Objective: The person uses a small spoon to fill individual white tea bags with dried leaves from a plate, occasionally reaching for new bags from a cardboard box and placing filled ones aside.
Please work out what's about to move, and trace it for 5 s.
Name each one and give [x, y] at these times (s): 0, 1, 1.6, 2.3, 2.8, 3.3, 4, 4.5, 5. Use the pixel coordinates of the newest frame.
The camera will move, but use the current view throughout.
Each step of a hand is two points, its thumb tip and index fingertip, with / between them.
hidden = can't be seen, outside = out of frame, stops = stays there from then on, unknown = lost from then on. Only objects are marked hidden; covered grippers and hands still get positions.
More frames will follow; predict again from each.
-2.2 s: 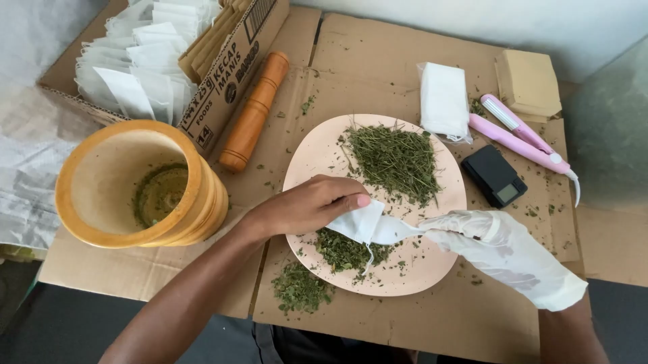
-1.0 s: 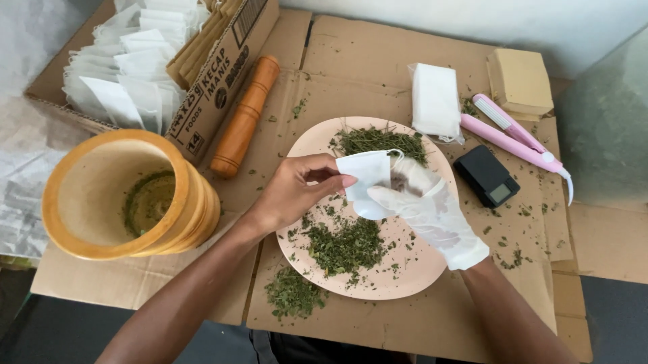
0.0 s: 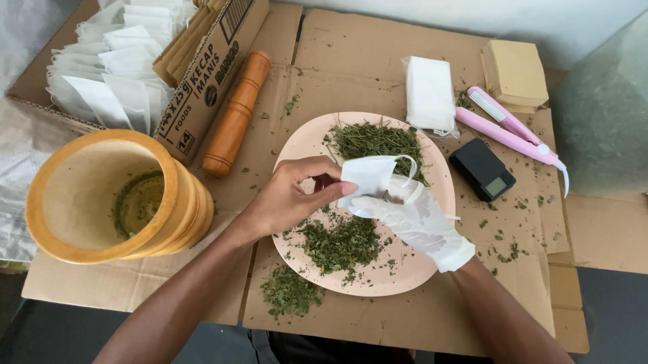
white drawstring tea bag: [367, 178] [382, 174] [372, 179] [365, 191] [355, 207] [361, 211] [361, 198] [358, 192] [354, 205]
left hand: [349, 190]/[352, 187] [344, 181]/[352, 171] [345, 191]/[353, 187] [342, 201]/[348, 203] [340, 196]/[346, 199] [352, 207]/[356, 203] [346, 196]/[350, 195] [350, 206]/[353, 198] [351, 218]/[356, 201]
right hand: [353, 217]/[351, 188] [367, 212]/[366, 180] [357, 215]/[361, 176] [345, 209]/[345, 187] [351, 204]/[351, 181] [364, 205]/[363, 182] [375, 197]/[374, 174] [376, 175]/[368, 163] [371, 188]/[367, 180]

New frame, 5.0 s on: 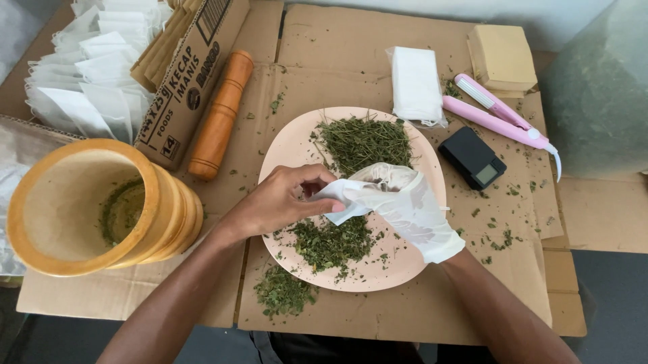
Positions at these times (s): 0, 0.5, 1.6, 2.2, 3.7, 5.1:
white drawstring tea bag: [341, 200] [341, 198] [339, 185] [341, 177] [339, 172] [349, 181]
left hand: [338, 214]/[343, 197] [339, 204]/[341, 197] [331, 198]/[343, 163] [328, 186]/[334, 154] [328, 183]/[340, 151] [319, 167]/[328, 144]
right hand: [358, 182]/[354, 174] [351, 192]/[346, 176] [360, 178]/[370, 135] [357, 171]/[365, 154] [364, 189]/[360, 168] [354, 185]/[352, 149]

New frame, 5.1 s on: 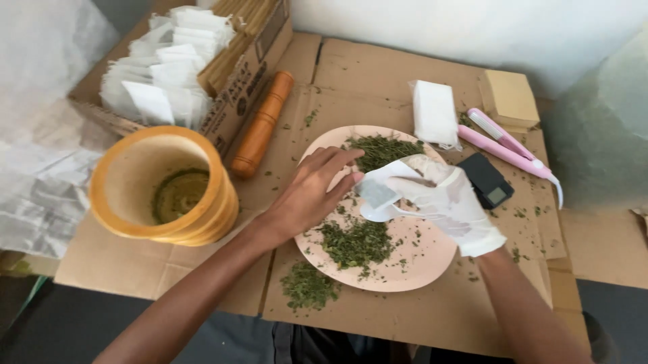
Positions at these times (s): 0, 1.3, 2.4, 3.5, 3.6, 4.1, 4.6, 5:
white drawstring tea bag: [382, 186] [150, 92] [144, 94] hidden hidden hidden hidden hidden
left hand: [355, 172]/[364, 154] [135, 110]/[147, 71] [157, 124]/[163, 91] [375, 122]/[375, 113] [408, 133]/[411, 120] [439, 130]/[441, 127] [436, 120]/[442, 116] [439, 121]/[441, 121]
right hand: [387, 189]/[386, 159] [157, 107]/[164, 90] [135, 124]/[152, 109] [444, 141]/[444, 130] [453, 152]/[454, 140] [441, 152]/[443, 134] [434, 142]/[446, 125] [447, 133]/[451, 129]

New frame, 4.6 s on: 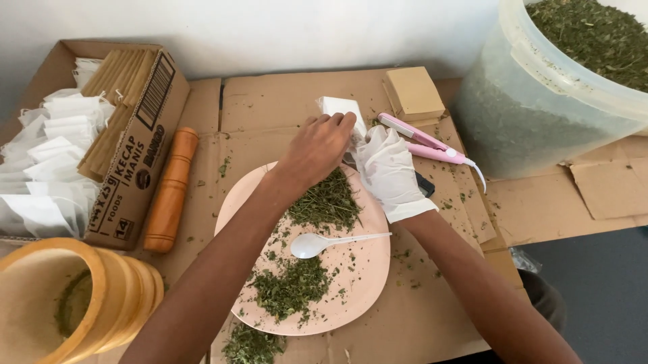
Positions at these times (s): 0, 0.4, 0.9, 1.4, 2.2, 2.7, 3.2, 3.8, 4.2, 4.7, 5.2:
white drawstring tea bag: hidden hidden [352, 149] [311, 198] [301, 233] [300, 229] [302, 213] [311, 217] [319, 233] stops
left hand: [345, 136]/[348, 131] [344, 139]/[346, 137] [341, 155]/[351, 137] [313, 197]/[309, 184] [297, 224]/[305, 202] [290, 217]/[301, 192] [298, 217]/[301, 202] [293, 216]/[304, 209] [304, 228]/[317, 217] [310, 233]/[318, 223] [333, 257]/[333, 214]
right hand: [357, 152]/[362, 134] [361, 144]/[364, 139] [368, 153]/[371, 156] [328, 186]/[323, 184] [322, 218]/[316, 217] [326, 219]/[325, 203] [348, 221]/[347, 209] [351, 232]/[350, 222] [353, 241]/[352, 232] [339, 237]/[338, 227] [332, 239]/[331, 230]

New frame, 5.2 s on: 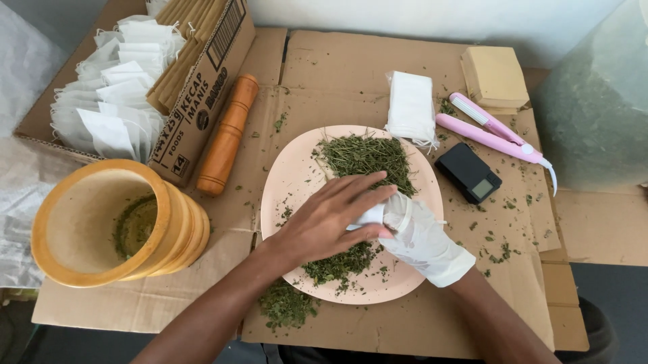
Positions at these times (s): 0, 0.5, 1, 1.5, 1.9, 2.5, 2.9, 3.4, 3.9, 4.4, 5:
white plastic spoon: [370, 231] [366, 235] [372, 230] [345, 211] [354, 208] [331, 219] [353, 234] [341, 244] [389, 197] [348, 199] [287, 223]
white drawstring tea bag: [369, 214] [340, 177] [319, 164] [306, 172] [303, 167] [310, 172] [310, 173] [317, 176] [325, 188] stops
left hand: [386, 236]/[395, 192] [356, 189]/[354, 156] [338, 178]/[331, 143] [327, 188]/[316, 151] [323, 181]/[312, 148] [328, 188]/[318, 152] [326, 190]/[319, 151] [332, 196]/[324, 150] [340, 211]/[334, 164] [348, 217]/[341, 170] [347, 215]/[340, 167]
right hand: [375, 218]/[376, 209] [388, 229]/[389, 208] [387, 215]/[389, 205] [396, 213]/[383, 204] [395, 194]/[387, 184] [378, 207]/[372, 195] [403, 213]/[389, 207] [392, 215]/[378, 217] [435, 191]/[435, 196] [401, 169]/[389, 162] [351, 182]/[339, 183]

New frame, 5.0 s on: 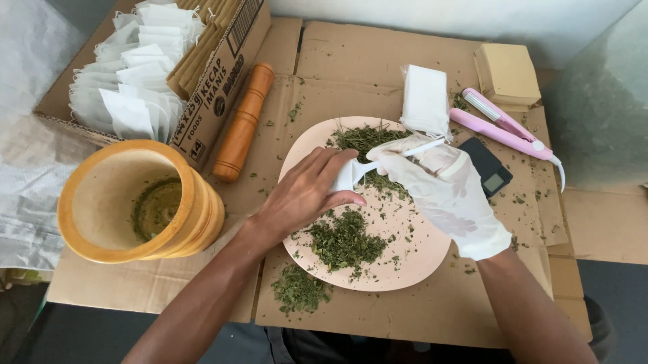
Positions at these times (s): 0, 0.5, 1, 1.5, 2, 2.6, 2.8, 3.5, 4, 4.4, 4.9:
white plastic spoon: [380, 163] [401, 159] [378, 195] [400, 202] [399, 163] [374, 178] [406, 162] [382, 204] [400, 183] [398, 168] [384, 188]
white drawstring tea bag: [344, 176] [338, 174] [332, 168] [335, 172] [341, 179] [341, 175] [335, 171] [335, 173] [330, 168] [341, 178] [338, 172]
left hand: [364, 200]/[358, 153] [359, 194]/[354, 151] [356, 199]/[344, 144] [356, 199]/[350, 147] [362, 205]/[356, 159] [357, 199]/[351, 156] [355, 196]/[347, 155] [352, 196]/[349, 153] [351, 193]/[344, 147] [358, 202]/[354, 160] [353, 193]/[356, 153]
right hand: [375, 164]/[362, 166] [420, 146]/[411, 139] [404, 188]/[392, 184] [418, 182]/[403, 184] [421, 145]/[411, 144] [385, 173]/[372, 169] [426, 150]/[414, 152] [392, 182]/[386, 197] [423, 164]/[407, 170] [426, 155]/[409, 159] [394, 192]/[391, 184]

